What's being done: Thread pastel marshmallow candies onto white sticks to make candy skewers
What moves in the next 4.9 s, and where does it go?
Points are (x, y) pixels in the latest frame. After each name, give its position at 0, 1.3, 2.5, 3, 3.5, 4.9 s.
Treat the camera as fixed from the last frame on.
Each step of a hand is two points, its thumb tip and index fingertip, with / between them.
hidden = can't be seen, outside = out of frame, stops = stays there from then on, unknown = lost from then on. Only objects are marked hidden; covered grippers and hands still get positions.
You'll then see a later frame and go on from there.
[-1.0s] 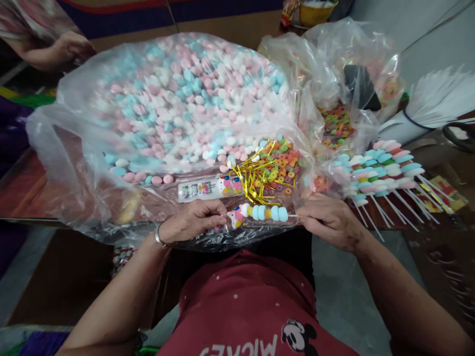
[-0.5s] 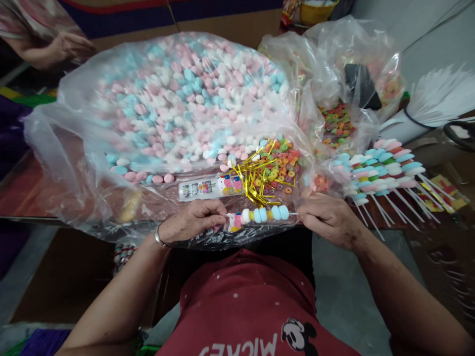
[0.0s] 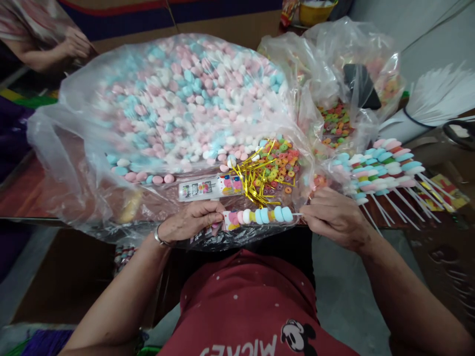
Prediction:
marshmallow skewer with blue end candies: (260, 216) (258, 214) (249, 226) (251, 230) (243, 225) (234, 195)
clear printed candy wrapper: (219, 226) (217, 226) (221, 232) (222, 247) (226, 238) (212, 171)
left hand: (225, 217)/(222, 226) (223, 216)/(220, 225) (234, 233)/(236, 232) (242, 250)/(243, 243) (238, 232)/(258, 216) (214, 153)/(223, 166)
right hand: (303, 212)/(305, 223) (302, 214)/(299, 222) (292, 220)/(294, 232) (292, 221)/(292, 234) (278, 234)/(277, 248) (261, 223)/(253, 225)

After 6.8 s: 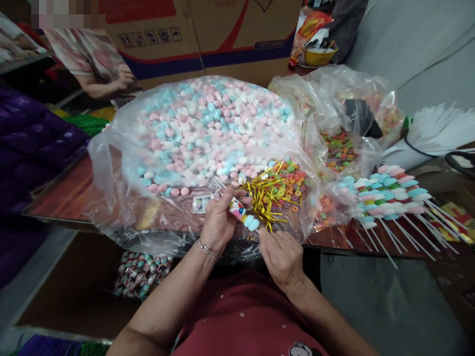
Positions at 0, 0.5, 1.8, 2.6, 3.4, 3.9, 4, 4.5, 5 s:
marshmallow skewer with blue end candies: (240, 213) (242, 214) (240, 214) (230, 215) (232, 211) (233, 208) (232, 207) (226, 214) (224, 216)
clear printed candy wrapper: (228, 199) (230, 201) (229, 202) (217, 200) (226, 203) (228, 201) (227, 201) (220, 208) (217, 211)
left hand: (231, 184)/(235, 186) (243, 197)/(244, 196) (215, 184)/(229, 186) (210, 181)/(224, 181) (223, 175)/(223, 178) (232, 181)/(233, 189) (230, 181)/(231, 186) (224, 183)/(224, 194) (206, 182)/(212, 191)
right hand: (264, 236)/(257, 230) (259, 237)/(253, 247) (263, 236)/(255, 242) (252, 234)/(248, 247) (249, 233)/(246, 244) (249, 228)/(243, 236) (251, 229)/(245, 238) (250, 240)/(246, 248) (251, 239)/(248, 246)

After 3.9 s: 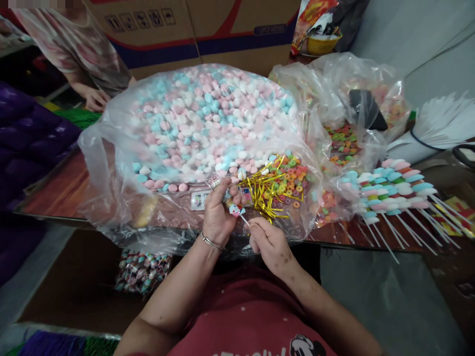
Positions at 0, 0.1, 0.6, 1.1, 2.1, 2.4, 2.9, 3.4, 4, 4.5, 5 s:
marshmallow skewer with blue end candies: (233, 205) (233, 204) (227, 211) (224, 213) (228, 210) (227, 211) (227, 202) (223, 207) (224, 199) (226, 204) (228, 203)
clear printed candy wrapper: (228, 198) (227, 198) (220, 205) (217, 207) (223, 206) (223, 207) (223, 198) (220, 203) (221, 196) (224, 202) (226, 202)
left hand: (232, 177)/(233, 185) (230, 176)/(231, 182) (224, 178)/(224, 190) (205, 178)/(211, 187) (216, 180)/(220, 189) (213, 182)/(219, 191) (230, 188)/(236, 199) (224, 179)/(228, 186) (217, 180)/(231, 190) (232, 188)/(235, 195) (221, 181)/(227, 188)
right hand: (250, 225)/(244, 233) (252, 226)/(246, 235) (251, 237)/(247, 244) (252, 236)/(249, 242) (252, 232)/(248, 244) (253, 233)/(248, 240) (244, 226)/(242, 235) (244, 223)/(243, 234) (248, 226)/(243, 232) (247, 216)/(242, 220) (253, 227)/(253, 236)

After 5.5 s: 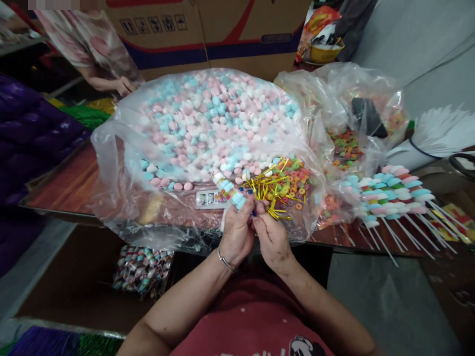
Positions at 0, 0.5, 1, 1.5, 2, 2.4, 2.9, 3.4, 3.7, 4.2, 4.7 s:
marshmallow skewer with blue end candies: (233, 194) (248, 195) (206, 217) (218, 221) (230, 224) (239, 227) (257, 231) (251, 234) (241, 246) (247, 246) (253, 246)
clear printed candy wrapper: (233, 194) (248, 195) (206, 217) (218, 221) (230, 226) (238, 229) (256, 233) (250, 235) (240, 246) (246, 249) (254, 253)
gold twist tie: hidden hidden hidden hidden hidden hidden (269, 213) (263, 207) (261, 207) (258, 207) (254, 207)
left hand: (253, 197)/(256, 203) (267, 214)/(265, 223) (257, 224)/(268, 224) (258, 248)/(249, 261) (251, 232)/(257, 236) (254, 209)/(248, 216) (273, 211)/(264, 216) (276, 223)/(263, 224) (273, 258)/(264, 249) (261, 204)/(265, 207) (208, 186)/(235, 226)
right hand: (256, 218)/(249, 224) (256, 217)/(255, 210) unknown

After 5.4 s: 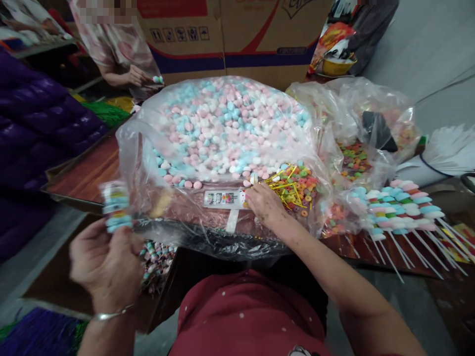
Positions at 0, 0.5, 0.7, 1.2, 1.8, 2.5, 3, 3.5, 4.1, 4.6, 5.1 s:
clear printed candy wrapper: (230, 199) (230, 199) (233, 198) (248, 206) (263, 235) (256, 230) (250, 235) (245, 240) (246, 258) (247, 274) (246, 272)
marshmallow skewer with pink end candies: hidden hidden hidden hidden hidden (406, 223) (299, 220) (284, 233) (270, 246) (257, 266) (252, 267)
right hand: (247, 197)/(246, 200) (246, 192)/(245, 195) (246, 199)/(247, 201) (268, 209)/(268, 193) (291, 228)/(291, 237) (421, 242)/(403, 238) (338, 225)/(326, 219) (318, 230)/(309, 228) (298, 237)/(297, 243) (279, 248)/(284, 254) (270, 250)/(277, 256)

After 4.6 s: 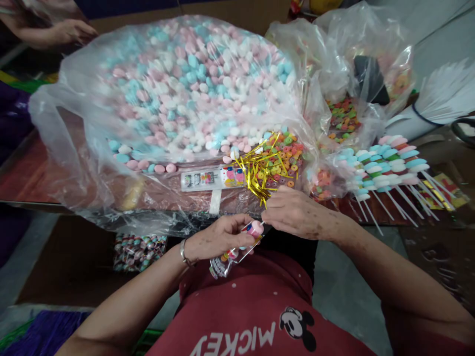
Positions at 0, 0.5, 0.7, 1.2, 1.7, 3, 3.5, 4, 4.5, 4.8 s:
clear printed candy wrapper: (235, 250) (234, 249) (238, 239) (230, 225) (239, 226) (239, 238) (236, 212) (241, 212) (240, 218) (239, 220)
marshmallow skewer with pink end candies: (243, 242) (238, 243) (239, 238) (232, 224) (239, 226) (239, 238) (238, 210) (242, 209) (242, 215) (240, 218)
gold twist tie: hidden hidden hidden hidden hidden hidden hidden hidden (260, 197) (250, 187)
left hand: (260, 239)/(258, 235) (248, 221)/(241, 230) (244, 218)/(239, 228) (235, 201)/(230, 211) (244, 210)/(243, 207) (260, 228)/(249, 241) (246, 199)/(243, 208) (254, 193)/(247, 201) (258, 197)/(250, 205) (251, 197)/(243, 201)
right hand: (265, 222)/(271, 227) (255, 225)/(264, 230) (247, 228)/(256, 232) (243, 221)/(236, 186) (250, 207)/(253, 208) (257, 224)/(258, 230) (290, 169)/(288, 172) (292, 164)/(287, 172) (258, 200)/(256, 202) (257, 199)/(256, 199)

